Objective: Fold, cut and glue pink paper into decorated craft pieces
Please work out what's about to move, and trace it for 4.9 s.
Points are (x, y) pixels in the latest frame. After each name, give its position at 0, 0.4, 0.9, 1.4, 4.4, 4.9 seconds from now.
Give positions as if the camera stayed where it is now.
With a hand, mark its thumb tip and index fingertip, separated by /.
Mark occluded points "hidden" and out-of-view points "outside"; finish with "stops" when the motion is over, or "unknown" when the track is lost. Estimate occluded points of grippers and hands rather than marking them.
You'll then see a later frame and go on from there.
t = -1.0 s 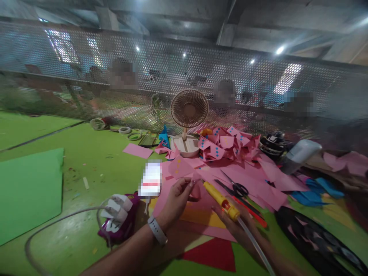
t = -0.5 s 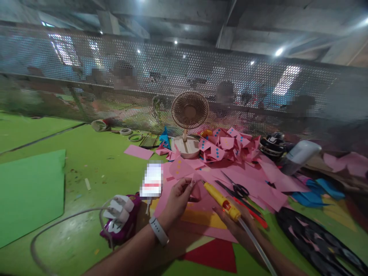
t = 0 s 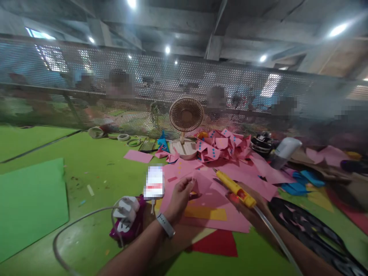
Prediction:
yellow hot glue gun: (236, 189) (256, 203) (215, 203) (214, 202) (225, 196) hidden
right hand: (230, 196)/(232, 196) (250, 209)/(251, 206) (227, 209)/(217, 197) (228, 206)/(217, 199) (220, 205)/(219, 212) unknown

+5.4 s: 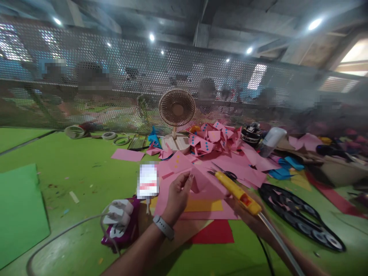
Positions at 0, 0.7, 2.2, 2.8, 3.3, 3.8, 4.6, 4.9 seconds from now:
folded pink paper piece with yellow dots: (185, 169) (181, 166) (176, 167) (181, 169) (182, 168) (182, 168) (182, 169) (181, 171)
left hand: (194, 177)/(196, 172) (186, 170)/(185, 163) (181, 170)/(182, 166) (190, 175)/(191, 171) (193, 178)/(190, 171) (193, 178)/(190, 172) (194, 178)/(194, 173) (194, 178)/(195, 173)

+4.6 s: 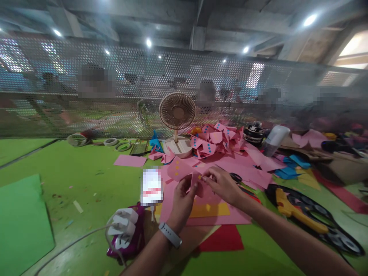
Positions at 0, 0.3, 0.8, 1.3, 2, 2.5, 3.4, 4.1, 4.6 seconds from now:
folded pink paper piece with yellow dots: (186, 173) (185, 176) (186, 175) (186, 178) (189, 177) (189, 177) (187, 177) (188, 181) (190, 184)
left hand: (199, 183)/(199, 177) (199, 183)/(199, 177) (198, 182)/(200, 181) (198, 183)/(199, 181) (200, 184)/(202, 180) (200, 184)/(199, 177) (200, 183)/(199, 177) (199, 183)/(199, 185) (194, 179)/(199, 182)

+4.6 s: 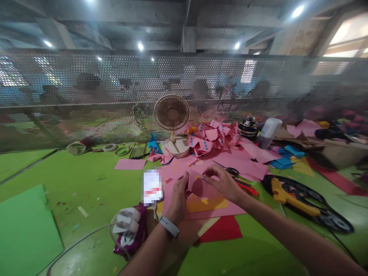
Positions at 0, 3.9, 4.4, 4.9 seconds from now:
yellow hot glue gun: (284, 196) hidden hidden (251, 163)
folded pink paper piece with yellow dots: (187, 181) (181, 169) (181, 168) (179, 173)

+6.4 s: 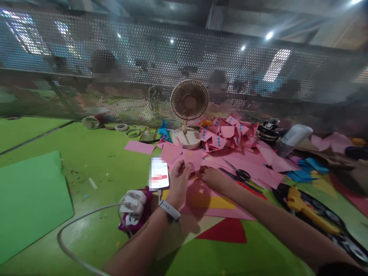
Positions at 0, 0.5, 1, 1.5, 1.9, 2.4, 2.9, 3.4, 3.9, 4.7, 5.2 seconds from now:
folded pink paper piece with yellow dots: (184, 159) (184, 160) (185, 161) (181, 160) (182, 162) (180, 159) (180, 159) (182, 159) (182, 160) (184, 165) (189, 168)
left hand: (193, 164)/(192, 165) (193, 165)/(191, 166) (193, 166)/(192, 166) (191, 165)/(189, 167) (192, 166)/(190, 167) (192, 167)/(191, 164) (193, 168)/(191, 165) (194, 168)/(192, 168) (193, 167)/(191, 166) (196, 170)/(192, 172) (204, 175)/(199, 174)

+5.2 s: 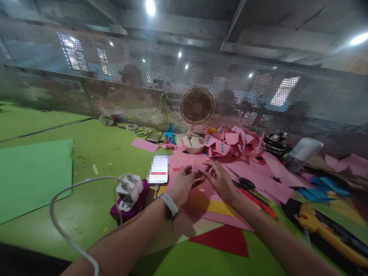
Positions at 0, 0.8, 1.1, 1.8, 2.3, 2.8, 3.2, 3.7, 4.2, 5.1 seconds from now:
left hand: (204, 170)/(198, 171) (203, 168)/(194, 158) (203, 168)/(194, 157) (203, 170)/(194, 159) (206, 169)/(195, 161) (207, 171)/(198, 171) (208, 173)/(195, 174) (206, 172)/(197, 166) (206, 171)/(197, 165) (206, 170)/(199, 161)
right hand: (204, 171)/(203, 165) (208, 168)/(206, 168) (209, 168)/(207, 166) (209, 168)/(207, 169) (210, 168)/(207, 169) (211, 168)/(209, 169) (211, 165)/(214, 159) (212, 164)/(216, 160) (213, 164)/(216, 159) (209, 168)/(208, 172)

